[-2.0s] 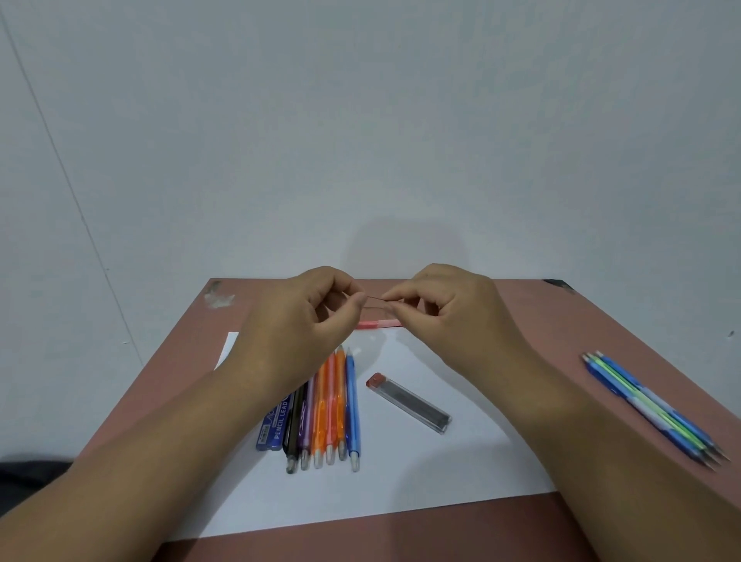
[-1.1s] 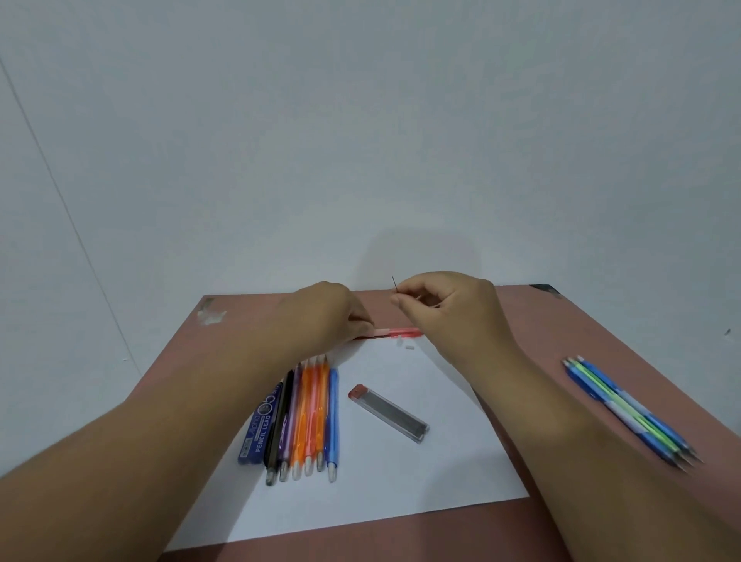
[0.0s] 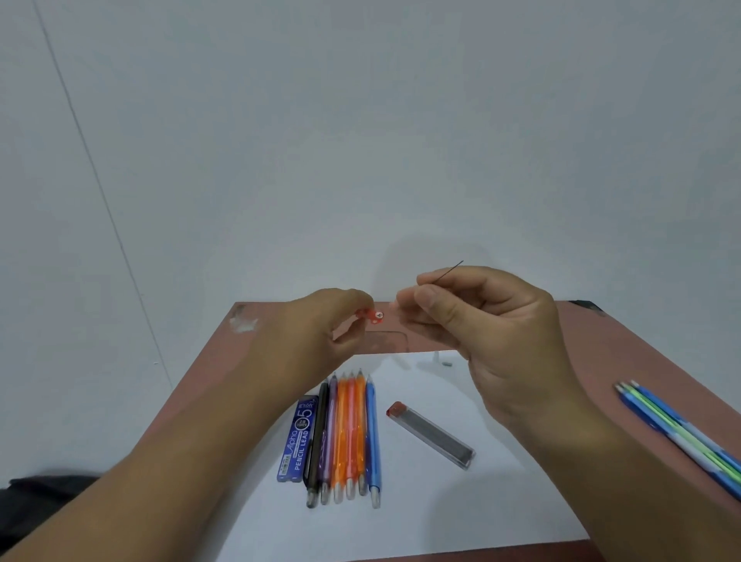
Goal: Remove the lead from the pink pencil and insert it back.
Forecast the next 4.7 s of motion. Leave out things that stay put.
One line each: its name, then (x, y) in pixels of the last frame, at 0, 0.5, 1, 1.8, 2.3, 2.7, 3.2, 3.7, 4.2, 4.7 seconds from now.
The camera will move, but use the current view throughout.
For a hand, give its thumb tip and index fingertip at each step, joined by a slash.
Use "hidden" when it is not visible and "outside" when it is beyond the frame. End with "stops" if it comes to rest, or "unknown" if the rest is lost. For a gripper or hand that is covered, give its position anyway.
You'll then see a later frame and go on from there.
pink mechanical pencil: (367, 315) (370, 320) (375, 322) (376, 329) (376, 331) (375, 329) stops
thin pencil lead: (439, 278) (416, 296) (414, 299) (411, 304) (399, 308) (402, 299) (402, 294) (404, 305) (405, 310) hidden
left hand: (365, 319)/(372, 300) (366, 330)/(373, 317) (371, 333)/(378, 320) (373, 337)/(386, 317) (378, 336)/(390, 312) (378, 334)/(383, 314) stops
right hand: (431, 299)/(420, 279) (409, 310)/(402, 289) (409, 309)/(404, 289) (404, 321)/(403, 300) (403, 322)/(400, 296) (418, 306)/(420, 273) (424, 302)/(420, 273) (418, 309)/(417, 285) (421, 306)/(422, 289) (413, 312)/(408, 299)

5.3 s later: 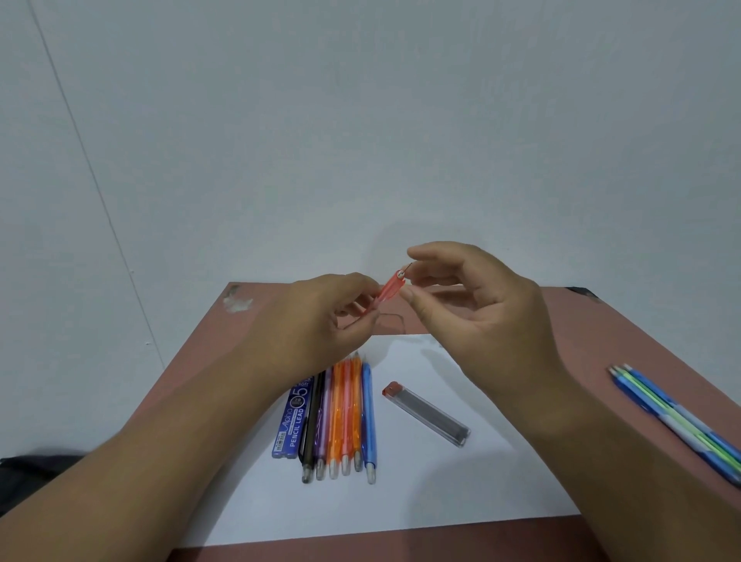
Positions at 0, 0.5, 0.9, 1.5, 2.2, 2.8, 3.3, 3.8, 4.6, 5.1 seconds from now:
pink mechanical pencil: (375, 302) (378, 301) (359, 275) (364, 278) (372, 299) (370, 304) (367, 303) (362, 305) (366, 306) (389, 302)
small white pencil eraser: (444, 345) (444, 345) (444, 345) (436, 317) (427, 286) (425, 307) (421, 297) (416, 298) hidden hidden
clear cap of pink pencil: (433, 339) (433, 339) (433, 339) (433, 339) (433, 339) (433, 339) (433, 339) (431, 311) (424, 301) (441, 285)
left hand: (379, 309)/(381, 290) (381, 312)/(383, 291) (365, 292)/(358, 278) (361, 293)/(369, 278) (351, 306)/(376, 284) (344, 307)/(368, 291) (348, 306)/(370, 291) (349, 308)/(367, 293) (351, 308)/(371, 293) (367, 305)/(394, 290)
right hand: (408, 289)/(410, 250) (413, 288)/(408, 257) (461, 293)/(448, 285) (454, 338)/(454, 350) (436, 289)/(433, 274) (438, 303)/(423, 282) (441, 309)/(432, 289) (436, 312)/(435, 305) (431, 304)/(429, 294) (433, 287)/(422, 288)

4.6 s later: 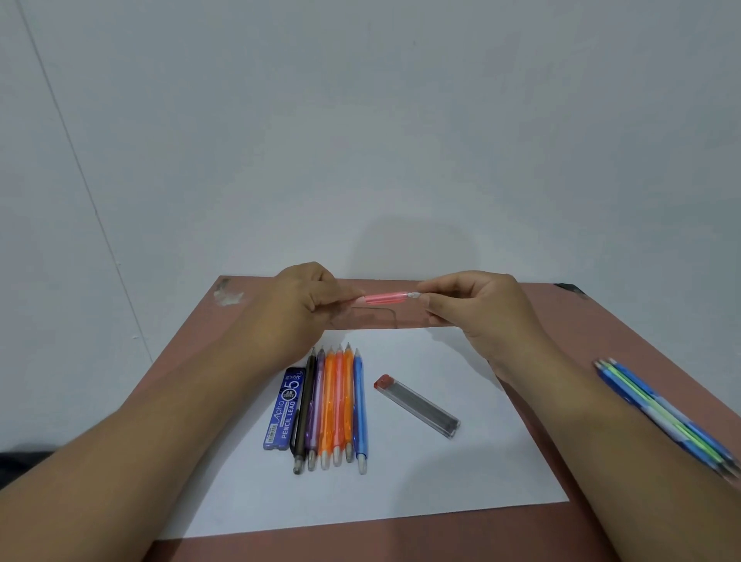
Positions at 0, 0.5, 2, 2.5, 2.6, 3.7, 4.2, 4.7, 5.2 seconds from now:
pink mechanical pencil: (358, 300) (381, 296) (505, 287) stops
clear cap of pink pencil: (416, 294) (433, 279) (562, 253) (563, 255) (563, 255) (566, 257) (567, 256) (568, 256) (560, 258)
left hand: (343, 302)/(363, 287) (359, 298)/(386, 284) (406, 272)/(458, 333) (408, 275)/(455, 333) (407, 275)/(455, 332) (406, 275)/(456, 331) (409, 274)/(457, 330) (440, 338)/(457, 326) (445, 325)/(454, 333)
right hand: (423, 298)/(421, 288) (425, 281)/(414, 283) (549, 249)/(552, 268) (548, 250)/(551, 271) (546, 251)/(549, 272) (555, 248)/(553, 271) (552, 249)/(556, 272) (553, 249)/(556, 272) (547, 250)/(552, 273)

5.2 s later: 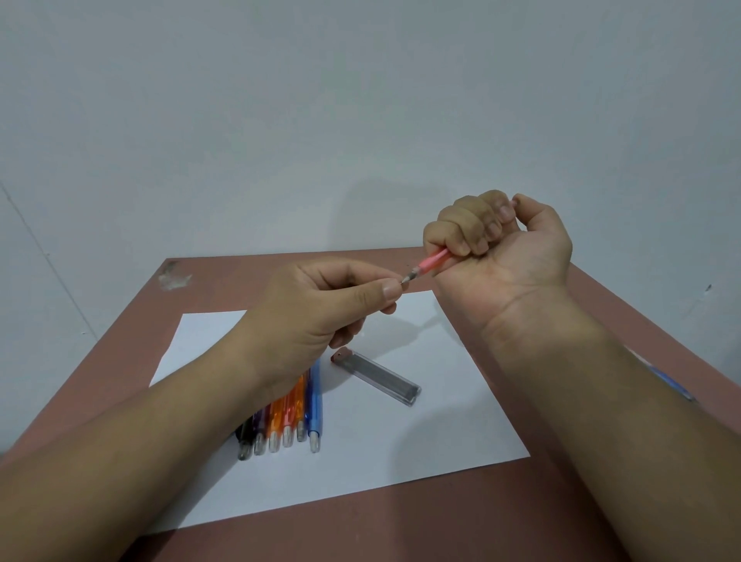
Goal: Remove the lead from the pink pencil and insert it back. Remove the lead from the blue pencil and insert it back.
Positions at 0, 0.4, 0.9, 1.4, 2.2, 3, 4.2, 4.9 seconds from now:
pink mechanical pencil: (459, 242) (455, 243) (412, 229) (430, 229) (629, 350) hidden (643, 358) (643, 358)
clear cap of pink pencil: (513, 204) (508, 205) (446, 172) (401, 159) hidden hidden hidden hidden
clear lead case with red cap: (376, 377) (376, 377) (376, 377) (376, 377) (376, 377) (376, 377) (501, 336) (520, 343)
left hand: (391, 286)/(403, 295) (389, 285)/(396, 296) (372, 289)/(377, 298) (446, 314)/(452, 265) (668, 402)/(618, 357) (344, 335)/(351, 309) (457, 381)/(446, 302) (276, 324)/(278, 286)
right hand: (502, 200)/(506, 222) (502, 198)/(496, 223) (413, 202)/(388, 203) (418, 197)/(418, 195) (620, 323)/(607, 338) (499, 324)/(481, 330) (490, 325)/(527, 358) (423, 328)/(412, 314)

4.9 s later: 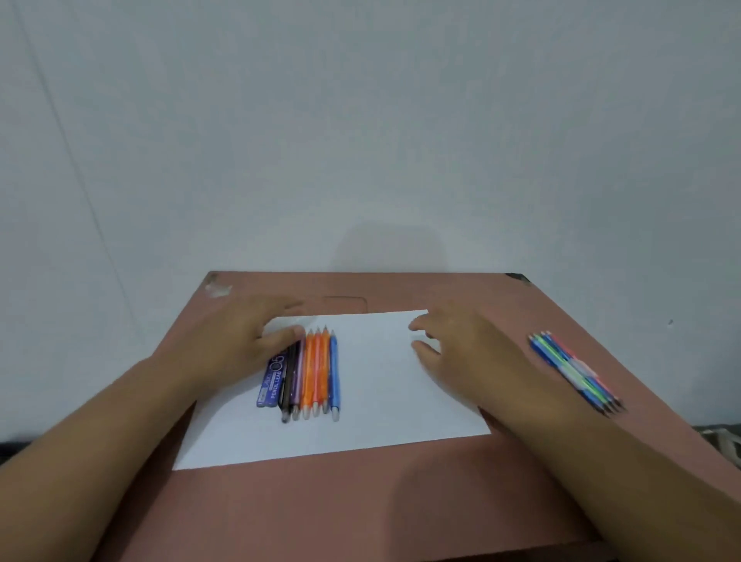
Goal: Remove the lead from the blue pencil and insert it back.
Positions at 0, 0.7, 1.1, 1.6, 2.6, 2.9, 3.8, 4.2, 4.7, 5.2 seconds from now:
clear lead case with red cap: (485, 350) (501, 357) stops
blue mechanical pencil: (335, 374) (335, 380) (345, 294) (323, 273) (317, 296) (318, 301) (325, 303) (321, 301) (319, 300) (332, 300)
clear cap of blue pencil: (335, 415) (333, 417) (335, 337) (337, 235) (384, 296) (384, 312) stops
small white pencil eraser: hidden hidden hidden hidden (353, 287) (355, 293) (364, 299) (393, 289) (400, 320) (400, 320)
left hand: (307, 327)/(306, 299) (292, 331)/(292, 302) (333, 312)/(338, 278) (326, 268)/(341, 272) (315, 293)/(333, 286) (321, 298)/(334, 289) (330, 304)/(342, 289) (325, 300)/(335, 287) (319, 300)/(335, 286) (334, 303)/(349, 284)
right hand: (415, 337)/(407, 326) (347, 366)/(338, 359) (366, 305)/(359, 310) (356, 285)/(355, 284) (390, 294)/(386, 292) (394, 310)/(381, 304) (366, 300)/(364, 298) (397, 287)/(397, 295) (406, 316)/(403, 320) (371, 294)/(364, 288)

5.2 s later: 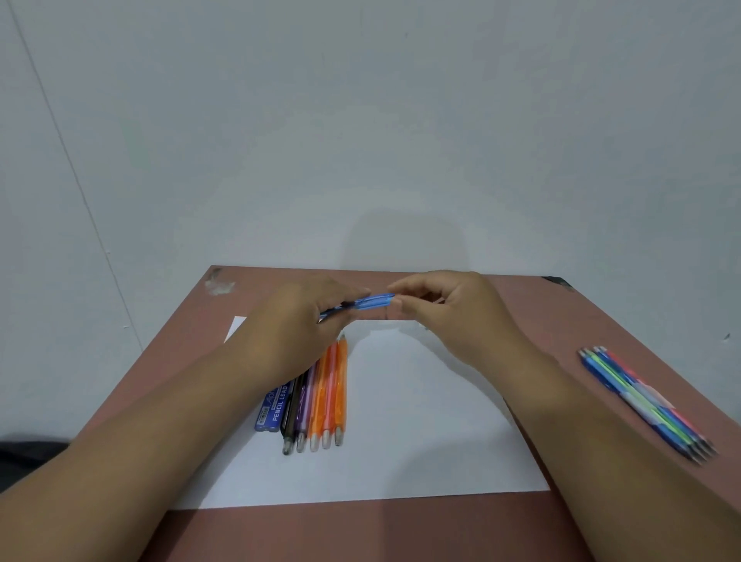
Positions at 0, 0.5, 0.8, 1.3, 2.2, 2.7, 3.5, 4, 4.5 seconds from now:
blue mechanical pencil: (353, 305) (397, 295) (398, 314) (395, 318) stops
blue pencil lead box: (273, 404) (273, 404) (273, 404) (273, 404) (267, 392) (271, 380) (353, 294) (376, 306) (379, 309)
left hand: (354, 307)/(373, 285) (334, 291)/(343, 267) (333, 299)/(339, 292) (312, 292)/(321, 288) (238, 281)/(254, 272) (242, 277)/(257, 273) (352, 286)/(361, 297) (369, 297)/(375, 312) (379, 300)/(386, 310)
right hand: (399, 298)/(391, 291) (445, 290)/(439, 290) (439, 305)/(433, 305) (440, 309)/(434, 300) (252, 442)/(259, 306) (263, 422)/(267, 286) (346, 341)/(375, 231) (394, 278)/(365, 277) (403, 265)/(361, 282)

